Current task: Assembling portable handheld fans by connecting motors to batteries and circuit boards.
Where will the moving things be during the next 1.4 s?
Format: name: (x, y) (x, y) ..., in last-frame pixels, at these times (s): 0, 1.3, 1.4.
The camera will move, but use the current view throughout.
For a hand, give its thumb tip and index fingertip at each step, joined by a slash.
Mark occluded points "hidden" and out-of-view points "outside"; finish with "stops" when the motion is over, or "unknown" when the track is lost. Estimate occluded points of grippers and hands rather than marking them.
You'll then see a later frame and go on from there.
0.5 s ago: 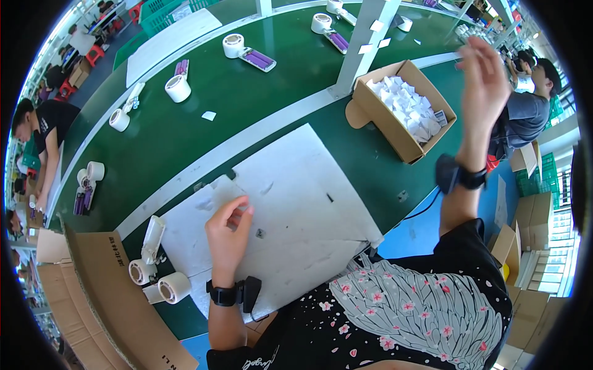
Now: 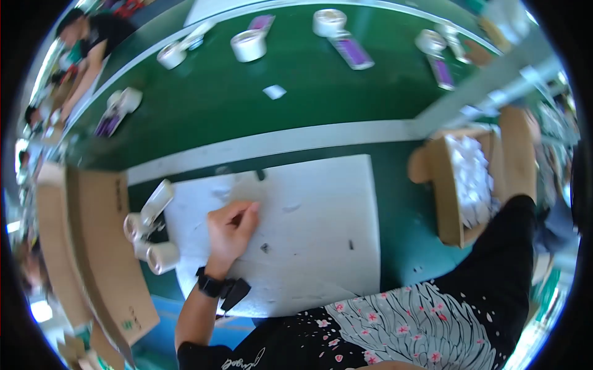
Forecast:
white handheld fan body: hidden (498, 155) (479, 152)
left hand: (256, 207)/(255, 210) (287, 213)/(283, 217) (286, 215)/(283, 219)
right hand: (463, 38)/(454, 39) (562, 171)/(558, 161) (533, 165)/(532, 158)

